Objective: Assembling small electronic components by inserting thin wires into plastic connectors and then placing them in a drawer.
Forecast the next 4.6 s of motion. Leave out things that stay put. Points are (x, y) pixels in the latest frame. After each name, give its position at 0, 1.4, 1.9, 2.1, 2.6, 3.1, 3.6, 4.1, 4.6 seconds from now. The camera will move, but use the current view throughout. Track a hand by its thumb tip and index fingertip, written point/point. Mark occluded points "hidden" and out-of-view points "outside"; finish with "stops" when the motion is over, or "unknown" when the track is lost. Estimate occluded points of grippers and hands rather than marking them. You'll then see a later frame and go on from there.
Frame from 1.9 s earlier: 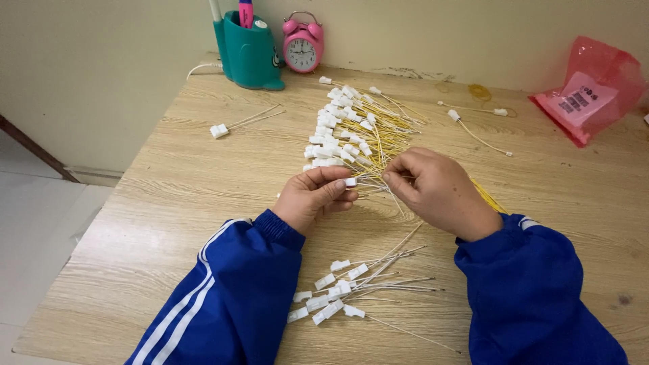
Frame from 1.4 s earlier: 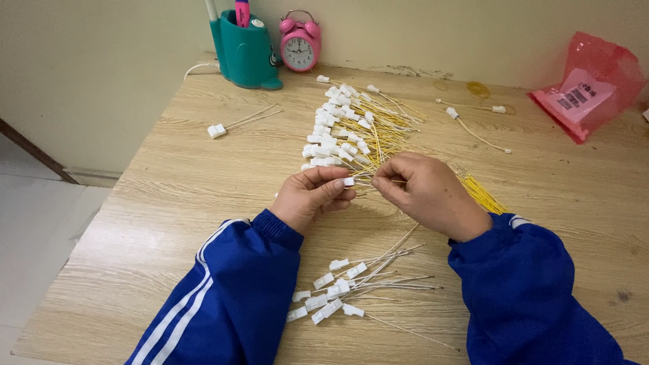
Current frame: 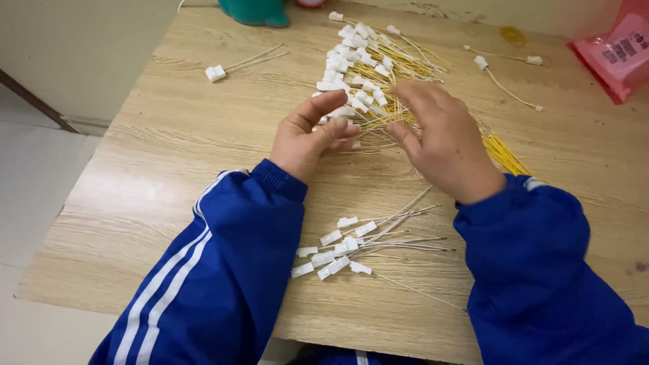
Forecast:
white connector with white wire: hidden (363, 146) (362, 143) (361, 144) (362, 144) (362, 145) (360, 137) stops
thin yellow wire: hidden hidden hidden hidden (494, 147) (489, 129) (399, 122) (390, 125) (386, 125)
left hand: (346, 119)/(340, 95) (358, 149)/(361, 135) (357, 148)/(361, 132) (357, 148)/(361, 132) (357, 149)/(361, 135) (355, 150)/(360, 135) (354, 139)/(360, 124) stops
right hand: (388, 124)/(392, 89) (493, 126)/(499, 124) (487, 148)/(491, 150) (493, 143)/(496, 146) (491, 146)/(495, 152) (491, 121)/(493, 119) (406, 128)/(404, 121) (398, 128)/(401, 133) (395, 132)/(397, 134)

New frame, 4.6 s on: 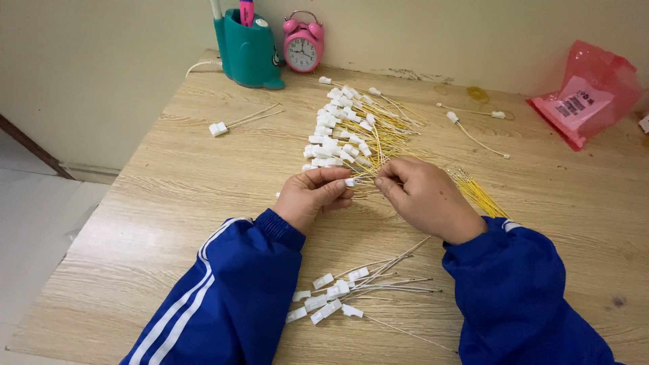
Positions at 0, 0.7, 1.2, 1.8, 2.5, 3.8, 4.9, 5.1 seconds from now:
white connector with white wire: hidden hidden hidden hidden hidden hidden (343, 207) (362, 166)
left hand: (345, 186)/(347, 173) (344, 185)/(347, 173) (346, 187)/(348, 175) (347, 190)/(348, 179) (351, 175)/(351, 166) (329, 275)/(326, 251) (344, 213)/(349, 197) (359, 173)/(358, 156)
right hand: (380, 183)/(382, 184) (383, 182)/(384, 185) (380, 182)/(386, 187) (371, 182)/(375, 190) (376, 171)/(376, 174) (420, 167)/(417, 162) (468, 197)/(472, 196) (469, 193)/(474, 194)

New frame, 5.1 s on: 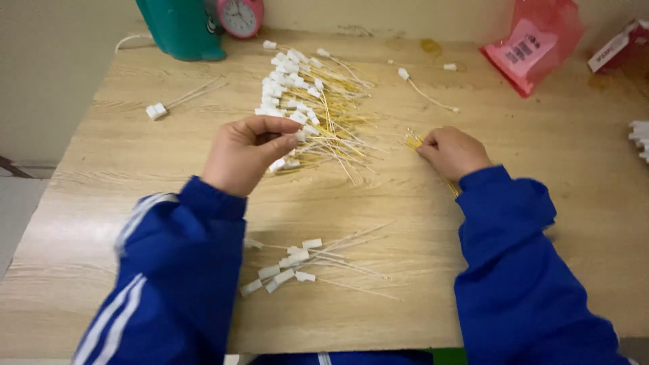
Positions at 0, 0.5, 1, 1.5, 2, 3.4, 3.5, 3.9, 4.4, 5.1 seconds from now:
white connector with white wire: (302, 135) (302, 141) (301, 144) (302, 145) (303, 144) (306, 147) (307, 148) (306, 146) hidden hidden
white connector with white wire: (253, 243) (253, 243) (253, 243) (253, 243) (253, 243) (253, 243) (253, 243) (253, 243) (253, 243) (265, 208)
thin yellow wire: (417, 145) (374, 112) (318, 139) (320, 140) (318, 139) (316, 144) (314, 144) (312, 145) hidden hidden
left hand: (300, 143)/(297, 125) (297, 145)/(297, 132) (294, 145)/(296, 133) (295, 146)/(296, 135) (295, 145)/(298, 135) (299, 148)/(300, 138) (301, 149)/(302, 140) (298, 148)/(299, 138) (262, 126)/(258, 109) (272, 125)/(279, 119)
right hand: (419, 150)/(425, 150) (380, 107)/(377, 107) (324, 141)/(326, 138) (328, 137)/(328, 141) (328, 136)/(327, 140) (322, 139)/(326, 144) (319, 141)/(323, 144) (314, 142)/(318, 145) (317, 128)/(320, 94) (295, 211)/(309, 209)

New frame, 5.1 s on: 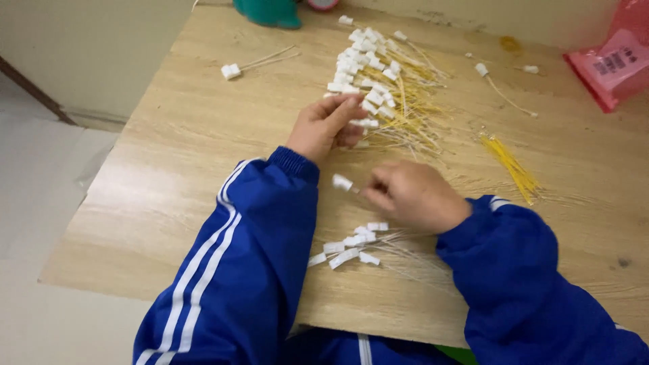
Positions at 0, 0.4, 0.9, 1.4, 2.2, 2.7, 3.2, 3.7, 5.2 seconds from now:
white connector with white wire: (343, 182) (382, 141) (371, 124) (372, 126) (365, 117) (366, 114) (366, 114) (370, 116) hidden
thin yellow wire: hidden hidden hidden (486, 145) (402, 109) (393, 116) (392, 116) (392, 117) hidden
left hand: (357, 100)/(360, 96) (377, 140)/(381, 129) (365, 122)/(364, 115) (368, 125)/(367, 118) (359, 114)/(361, 109) (359, 112)/(363, 105) (359, 111)/(363, 105) (363, 113)/(365, 109) (348, 102)/(340, 79)
right hand: (363, 192)/(376, 192) (398, 157)/(401, 160) (495, 152)/(500, 150) (489, 151)/(490, 154) (410, 108)/(409, 104) (401, 118)/(399, 125) (401, 118)/(400, 125) (398, 119)/(399, 125) (392, 231)/(397, 220)

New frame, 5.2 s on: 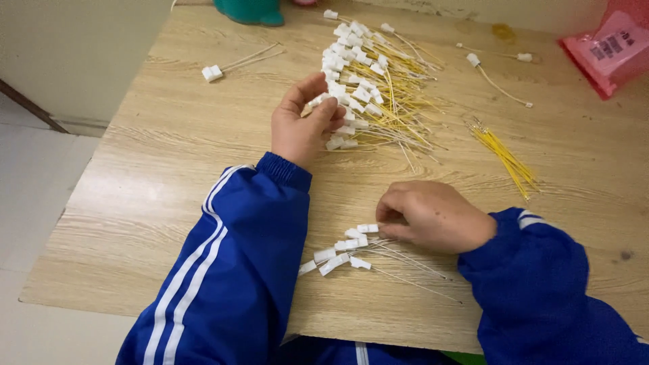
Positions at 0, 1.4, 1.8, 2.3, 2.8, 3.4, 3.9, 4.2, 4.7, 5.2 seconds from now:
white connector with white wire: (368, 228) (354, 121) (357, 119) (360, 123) (360, 122) (366, 129) (366, 128) hidden hidden hidden
white connector with white wire: hidden (354, 230) (354, 230) (354, 230) (354, 230) (354, 230) (354, 230) (354, 230) (354, 191) (379, 154)
white connector with white wire: hidden hidden hidden hidden hidden hidden hidden hidden (323, 202) (339, 181)
white connector with white wire: hidden hidden hidden hidden hidden hidden hidden hidden (346, 190) (370, 185)
thin yellow wire: hidden (484, 140) (486, 108) (389, 118) (389, 119) (382, 126) (380, 124) hidden hidden hidden
left hand: (332, 101)/(323, 77) (349, 121)/(355, 112) (348, 122)/(356, 111) (353, 124)/(362, 113) (353, 124)/(364, 114) (359, 127)/(369, 119) (358, 126)/(366, 117) (340, 104)/(342, 91) (359, 113)/(364, 108) (378, 152)/(379, 142)
right hand: (383, 233)/(388, 221) (487, 142)/(490, 147) (500, 89)/(497, 89) (395, 117)/(400, 122) (399, 120)/(403, 124) (387, 124)/(394, 127) (382, 128)/(388, 124) (358, 200)/(364, 183) (368, 198)/(376, 193) (386, 162)/(394, 159)

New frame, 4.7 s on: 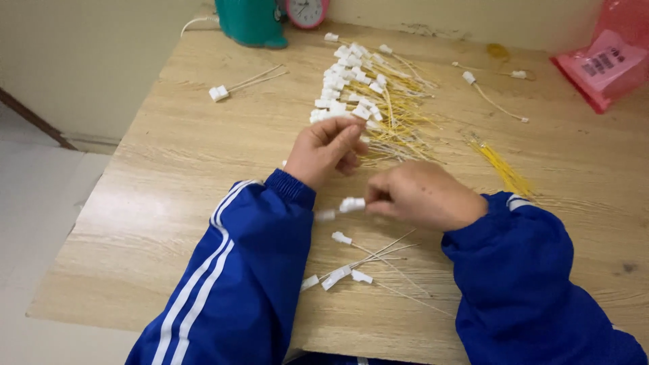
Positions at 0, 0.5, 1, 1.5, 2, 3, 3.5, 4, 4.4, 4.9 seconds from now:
white connector with white wire: (354, 205) (378, 168) (365, 143) (364, 144) (364, 141) (364, 141) (367, 144) (371, 147) (370, 146) (366, 136)
white connector with white wire: (324, 216) (339, 195) stops
white connector with white wire: (347, 204) (370, 198) stops
thin yellow wire: hidden hidden hidden (477, 151) (494, 102) (391, 142) (388, 144) (386, 146) (383, 144) (380, 136)
left hand: (358, 129)/(363, 125) (377, 167)/(377, 157) (361, 144)/(360, 133) (359, 146)/(359, 137) (356, 139)/(365, 133) (357, 140)/(364, 130) (361, 143)/(367, 134) (364, 146)/(369, 137) (364, 145)/(368, 136) (360, 134)/(363, 124)
right hand: (367, 212)/(376, 207) (385, 176)/(393, 173) (482, 150)/(491, 148) (478, 151)/(481, 154) (499, 98)/(504, 103) (399, 144)/(398, 145) (396, 146)/(399, 150) (392, 146)/(398, 150) (385, 147)/(394, 149) (381, 141)/(386, 133)

